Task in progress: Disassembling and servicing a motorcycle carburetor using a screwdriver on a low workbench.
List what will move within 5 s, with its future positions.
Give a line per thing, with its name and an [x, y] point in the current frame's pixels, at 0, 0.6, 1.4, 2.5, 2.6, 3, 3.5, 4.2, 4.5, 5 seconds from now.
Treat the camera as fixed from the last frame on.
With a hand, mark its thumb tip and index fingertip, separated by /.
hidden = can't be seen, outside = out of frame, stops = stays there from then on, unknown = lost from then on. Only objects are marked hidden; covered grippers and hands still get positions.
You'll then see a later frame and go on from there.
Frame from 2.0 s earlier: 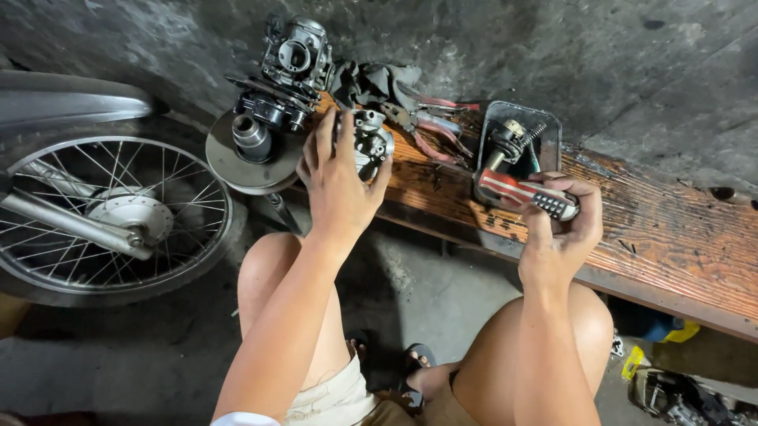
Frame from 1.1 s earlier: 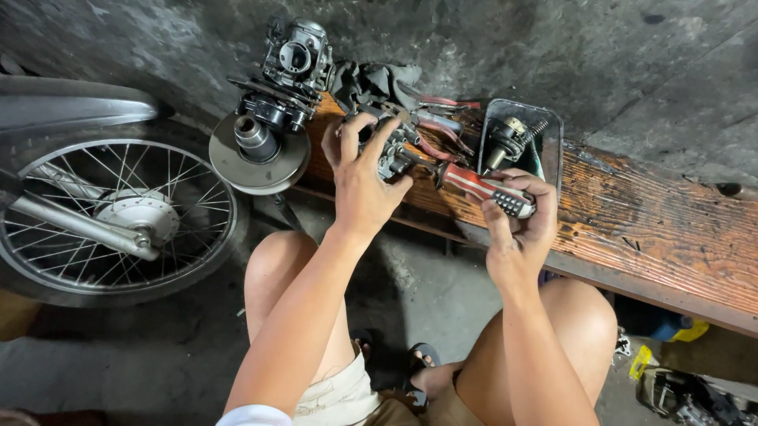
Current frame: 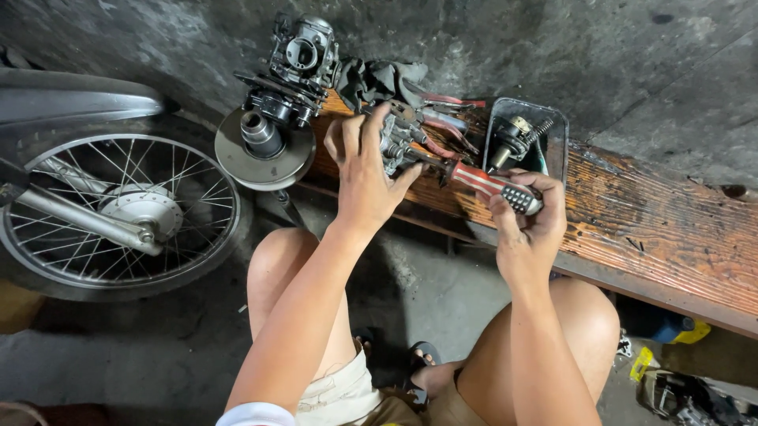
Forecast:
stars-and-stripes handled screwdriver: [486, 185] [483, 187] [483, 188] [486, 185] [486, 186] [482, 187] [486, 187] [484, 189] [481, 191] [470, 196]
right hand: [501, 194]/[518, 182] [500, 190]/[512, 184] [517, 183]/[507, 200] [508, 187]/[516, 180] [505, 188]/[515, 179] [505, 188]/[510, 184] [512, 189]/[513, 188] [502, 197]/[516, 184] [487, 207]/[503, 195] [476, 219]/[481, 218]

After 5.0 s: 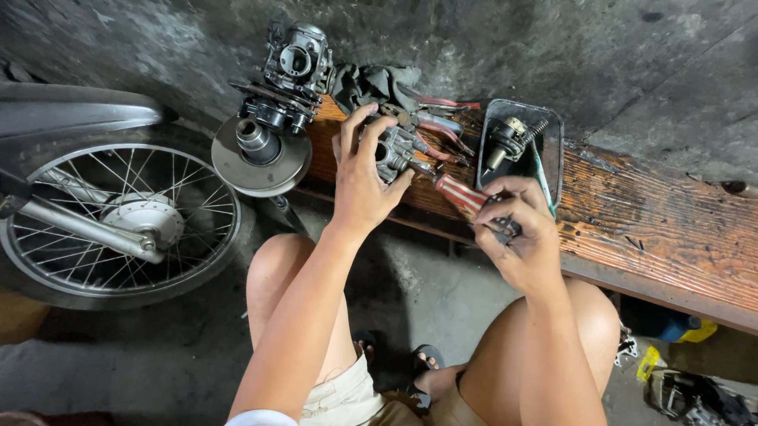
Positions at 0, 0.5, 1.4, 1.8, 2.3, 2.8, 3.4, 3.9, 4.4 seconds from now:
left hand: [413, 171]/[398, 121] [419, 170]/[387, 116] stops
right hand: [473, 222]/[478, 220] [493, 208]/[505, 202] [484, 214]/[495, 213] [480, 209]/[499, 189] [487, 197]/[485, 195] [497, 205]/[525, 164] [471, 205]/[536, 163] [507, 190]/[535, 162] [481, 196]/[540, 159]

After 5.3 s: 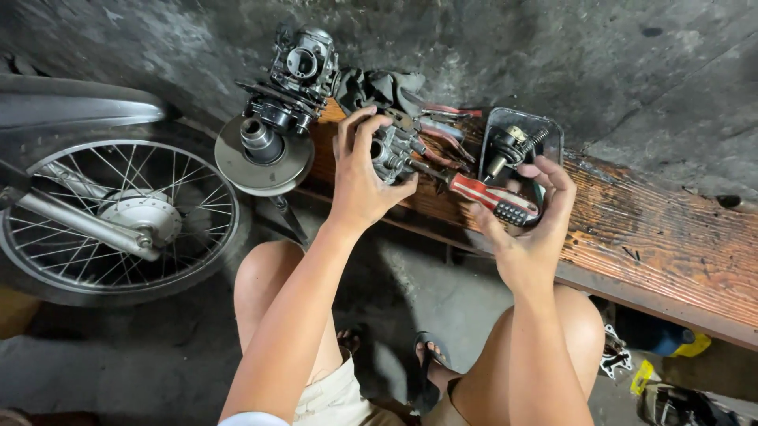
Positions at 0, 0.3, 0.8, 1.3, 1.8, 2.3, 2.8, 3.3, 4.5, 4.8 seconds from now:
right hand: [476, 204]/[541, 163] [482, 204]/[542, 163] [502, 190]/[517, 176] [513, 191]/[527, 184] [501, 190]/[512, 186] [502, 190]/[513, 188] [495, 195]/[508, 192] [497, 195]/[506, 192] [481, 209]/[520, 182] [483, 202]/[515, 182]

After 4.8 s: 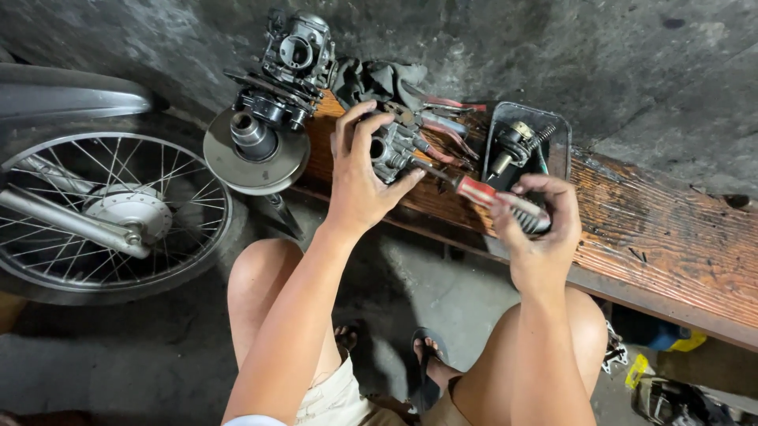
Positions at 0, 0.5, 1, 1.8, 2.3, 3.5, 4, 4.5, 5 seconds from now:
stars-and-stripes handled screwdriver: [488, 196] [491, 197] [489, 197] [489, 200] [486, 197] [491, 192] [517, 192] [451, 234] [452, 222]
right hand: [492, 204]/[526, 182] [480, 207]/[515, 193] [487, 200]/[517, 195] [491, 204]/[516, 204] [491, 202]/[515, 189] [481, 200]/[530, 185] [509, 192]/[552, 189] [444, 178]/[436, 163] [447, 165]/[449, 161]

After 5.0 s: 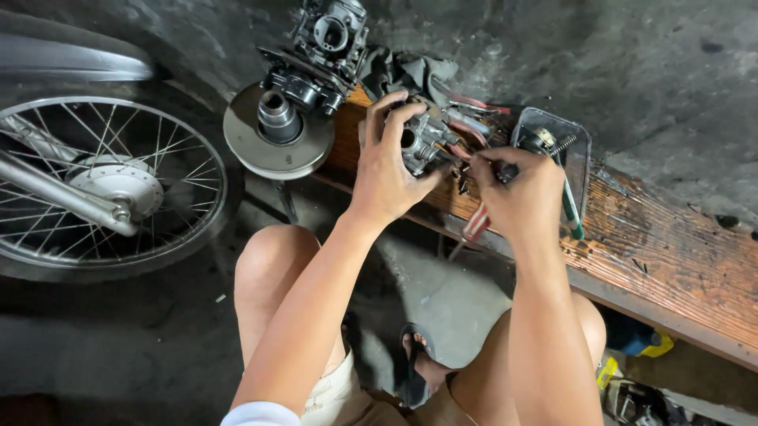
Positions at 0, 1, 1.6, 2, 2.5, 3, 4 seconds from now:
silver carburetor body: [419, 140] [415, 134] [418, 140] [401, 141] [407, 146] [415, 151] [418, 151]
stars-and-stripes handled screwdriver: [478, 221] [458, 225] [504, 235] [550, 239] [565, 210] [594, 194] [545, 199]
small metal carburetor cover: hidden [435, 160] [484, 166] [520, 177] [530, 191] stops
left hand: [445, 166]/[424, 105] [423, 131]/[419, 102] [421, 130]/[419, 101] [400, 135]/[395, 100] [402, 145]/[396, 96] [412, 153]/[399, 100] [409, 146]/[401, 102]
right hand: [479, 164]/[481, 160] [450, 167]/[457, 159] [509, 175]/[499, 167] [548, 182]/[559, 174] [578, 178]/[582, 191] [610, 187]/[619, 193] [553, 187]/[567, 192]

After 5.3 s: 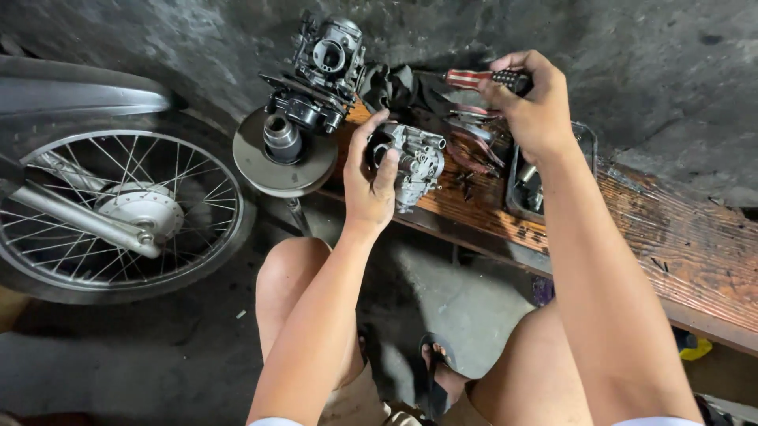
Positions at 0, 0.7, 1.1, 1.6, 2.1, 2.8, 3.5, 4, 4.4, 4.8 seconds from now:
silver carburetor body: [409, 162] [409, 161] [410, 163] [416, 163] [421, 163] [424, 164] [436, 164] stops
stars-and-stripes handled screwdriver: [476, 80] [470, 100] [480, 104] stops
gray-blue handled screwdriver: [474, 130] [471, 124] [470, 120] [527, 200] [497, 224] [501, 228] [507, 235] stops
left hand: [398, 152]/[385, 118] [397, 147]/[386, 112] [399, 150]/[388, 114] [411, 153]/[403, 120] [423, 157]/[412, 120] [430, 160]/[420, 120] [442, 165]/[435, 127] [444, 166]/[435, 128] [443, 164]/[434, 127] [440, 162]/[429, 125]
right hand: [485, 86]/[497, 69] [492, 136]/[487, 128] [489, 134]/[493, 119] [547, 214]/[536, 197] [505, 232]/[506, 222] [499, 237]/[506, 226] [497, 234]/[507, 212] [494, 237]/[499, 226] [494, 235]/[493, 229] [493, 235]/[498, 212]

